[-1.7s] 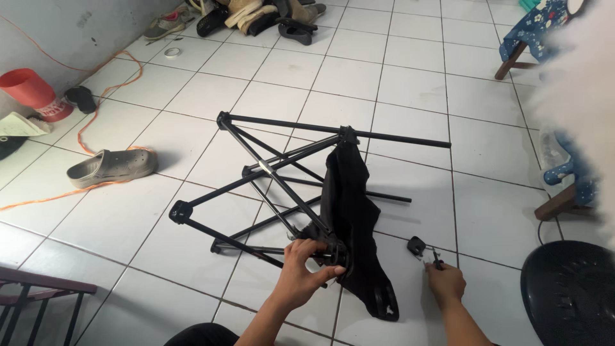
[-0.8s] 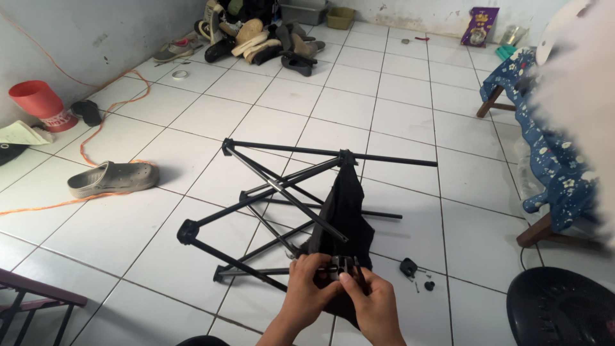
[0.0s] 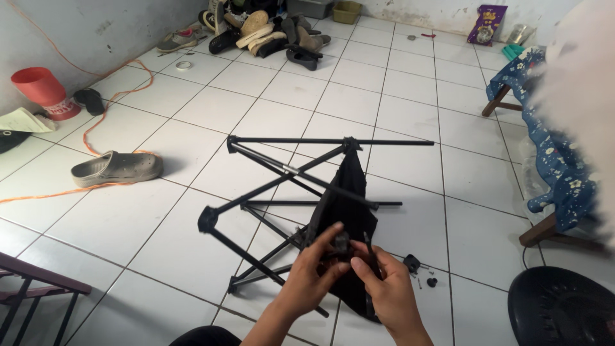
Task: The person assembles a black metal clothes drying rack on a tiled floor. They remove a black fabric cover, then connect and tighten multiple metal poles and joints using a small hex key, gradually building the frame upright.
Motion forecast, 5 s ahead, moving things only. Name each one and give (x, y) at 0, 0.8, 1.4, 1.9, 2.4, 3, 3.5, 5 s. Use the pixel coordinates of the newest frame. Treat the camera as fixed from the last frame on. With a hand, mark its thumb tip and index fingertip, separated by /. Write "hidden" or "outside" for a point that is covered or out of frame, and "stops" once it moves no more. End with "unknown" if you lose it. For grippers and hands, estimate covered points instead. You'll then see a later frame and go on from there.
black folding metal frame with fabric: (322, 207) (308, 198) (299, 206) (299, 203) (299, 200) (299, 200) (300, 199) (298, 206)
small black screwdriver: (371, 254) (366, 254) (424, 172) (381, 175) (378, 174) (376, 175) hidden hidden
black plastic joint connector: (341, 244) (330, 165) (353, 175) (358, 170) (361, 170) (362, 171) hidden hidden
left hand: (348, 266)/(340, 224) (321, 165)/(329, 154) (348, 172)/(351, 162) (355, 166)/(357, 155) (359, 168)/(360, 156) (361, 171)/(362, 157) (355, 174)/(363, 158) (357, 175)/(356, 160)
right hand: (355, 261)/(350, 248) (369, 268)/(355, 253) (418, 177)/(422, 165) (390, 183)/(382, 175) (392, 184)/(385, 177) (391, 188)/(391, 184) (362, 182)/(359, 176) (364, 188)/(371, 178)

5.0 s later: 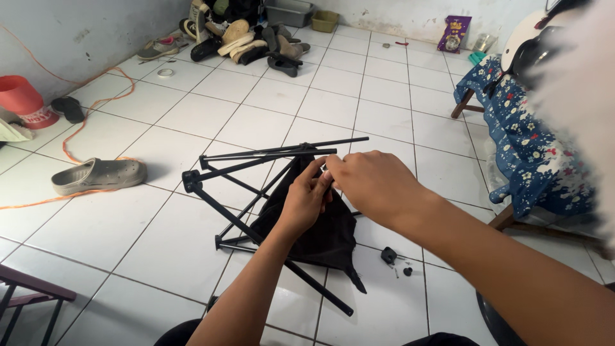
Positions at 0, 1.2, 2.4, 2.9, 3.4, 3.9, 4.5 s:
small black screwdriver: hidden hidden hidden hidden hidden (386, 175) (367, 202)
left hand: (332, 173)/(331, 160) (329, 177)/(333, 165) (328, 181)/(331, 165) (332, 178)/(333, 165) (330, 182)/(334, 167) (334, 180)/(333, 169) (337, 208)/(328, 179)
right hand: (337, 183)/(343, 174) (343, 188)/(338, 177) (359, 193)/(346, 176) (356, 190)/(363, 190) (339, 192)/(331, 174) (374, 162)/(381, 178) (343, 200)/(345, 194)

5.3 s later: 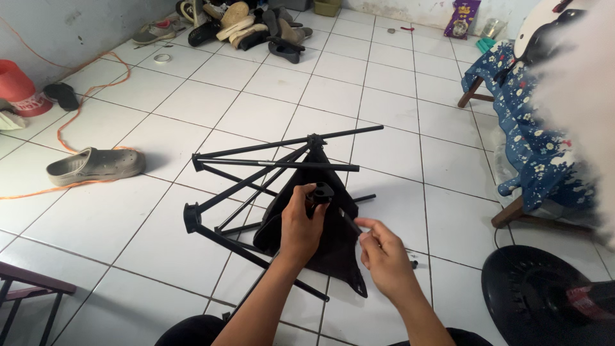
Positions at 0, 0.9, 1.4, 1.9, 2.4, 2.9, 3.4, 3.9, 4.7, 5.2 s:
black folding metal frame with fabric: (283, 200) (281, 207) (281, 206) (281, 202) (284, 203) (288, 202) (289, 210) (282, 214) (283, 223) (284, 226)
small black screwdriver: (355, 226) (342, 224) (344, 225) (343, 204) (350, 207) (354, 210) (342, 228) (337, 237) (342, 253) (350, 259)
black plastic joint connector: (322, 193) (321, 203) (323, 200) (321, 189) (326, 190) (331, 190) (321, 211) (316, 223) (324, 235) (328, 234)
left hand: (325, 200)/(315, 188) (325, 209)/(313, 201) (326, 208)/(320, 190) (326, 196)/(318, 182) (331, 196)/(323, 184) (333, 196)/(327, 182) (319, 222)/(317, 204) (321, 231)/(315, 213) (328, 243)/(324, 222) (333, 244)/(327, 221)
right hand: (363, 233)/(354, 225) (353, 225)/(338, 234) (350, 218)/(336, 230) (350, 199)/(347, 221) (345, 209)/(357, 209) (345, 211)/(352, 219) (340, 229)/(344, 236) (342, 236)/(344, 250) (349, 254)/(337, 265) (347, 263)/(347, 267)

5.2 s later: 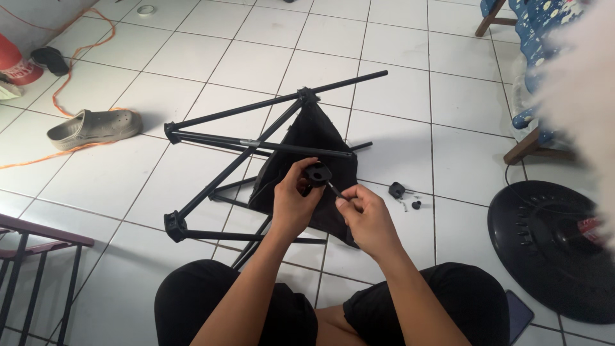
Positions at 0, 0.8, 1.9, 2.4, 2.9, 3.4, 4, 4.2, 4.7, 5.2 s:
black folding metal frame with fabric: (272, 168) (275, 169) (273, 170) (271, 168) (273, 166) (270, 161) (270, 148) stops
small black screwdriver: (342, 197) (338, 193) (346, 195) (357, 197) (349, 205) (349, 184) (341, 172) (342, 171) (344, 169) (345, 175)
black plastic joint connector: (318, 174) (320, 176) (323, 182) (326, 186) (327, 184) (325, 171) (321, 151) (322, 152) (321, 151) (324, 156)
left hand: (323, 184)/(317, 161) (325, 187)/(318, 161) (325, 193)/(321, 167) (326, 197)/(324, 171) (331, 201)/(322, 167) (330, 185)/(321, 156) (325, 157)/(324, 142) (325, 158)/(325, 144) (323, 159)/(321, 142) (329, 165)/(321, 145)
right hand: (339, 201)/(339, 206) (342, 192)/(340, 214) (334, 190)/(336, 193) (334, 196)/(337, 197) (336, 197)/(337, 200) (335, 180)/(336, 184) (328, 166)/(333, 175) (329, 162)/(331, 170) (327, 167)/(332, 169) (332, 167)/(335, 167)

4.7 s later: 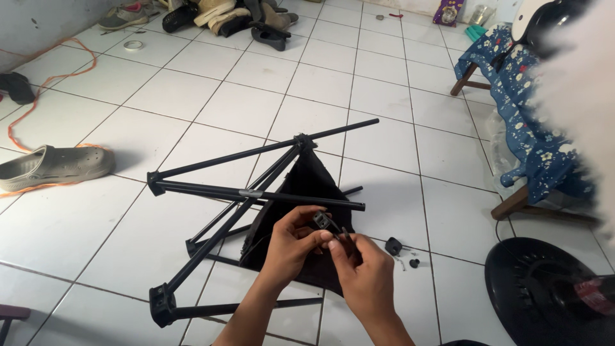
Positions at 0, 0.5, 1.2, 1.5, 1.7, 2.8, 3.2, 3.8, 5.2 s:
black folding metal frame with fabric: (268, 214) (271, 216) (277, 219) (274, 219) (271, 216) (271, 219) (278, 226) (289, 224) (271, 231)
small black screwdriver: (351, 245) (353, 253) (352, 238) (354, 239) (359, 242) (409, 229) (453, 234) (421, 266) (383, 269)
black plastic joint connector: (325, 222) (328, 227) (327, 230) (322, 228) (308, 220) (327, 237) (328, 247) (330, 263) (353, 272)
small metal screw: hidden hidden hidden hidden (336, 241) (384, 218) (424, 229) hidden (442, 283)
left hand: (328, 232)/(325, 211) (334, 240)/(324, 214) (331, 247)/(316, 217) (329, 241)/(318, 212) (319, 230)/(307, 204) (337, 250)/(333, 225) (341, 259)/(332, 233) (348, 282)/(337, 245) (356, 298)/(342, 256)
right hand: (332, 242)/(337, 244) (339, 243)/(341, 243) (339, 241)/(345, 242) (336, 244)/(339, 253) (340, 247)/(345, 253) (400, 224)/(389, 238) (431, 236)/(435, 232) (404, 269)/(411, 270) (369, 266)/(359, 278)

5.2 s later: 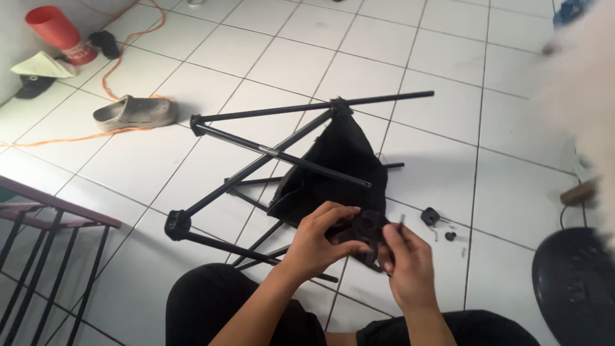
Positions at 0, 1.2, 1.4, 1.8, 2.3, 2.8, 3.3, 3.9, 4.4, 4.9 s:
black folding metal frame with fabric: (293, 178) (283, 179) (289, 178) (291, 174) (289, 174) (294, 162) (299, 162) (323, 162) (326, 138) (282, 148)
small black screwdriver: (400, 229) (383, 270) (418, 214) (471, 232) (471, 238) (462, 236) (392, 248) hidden hidden hidden
black plastic joint connector: (369, 227) (378, 203) (403, 204) (444, 230) (437, 237) stops
left hand: (367, 250)/(360, 210) (347, 244)/(343, 233) (349, 246)/(346, 234) (330, 231)/(317, 236) (290, 248)/(282, 235) (288, 207)/(280, 213) (283, 157)/(268, 174) (202, 144)/(218, 153) (234, 153)/(240, 173) (243, 163)/(247, 180)
right hand: (386, 224)/(374, 234) (389, 211)/(361, 198) (415, 209)/(393, 205) (451, 227)/(451, 231) (453, 237)/(454, 243) (442, 236)/(441, 234) (378, 242)/(373, 243) (427, 194)/(413, 202) (396, 142)/(407, 131) (315, 169)/(323, 145)

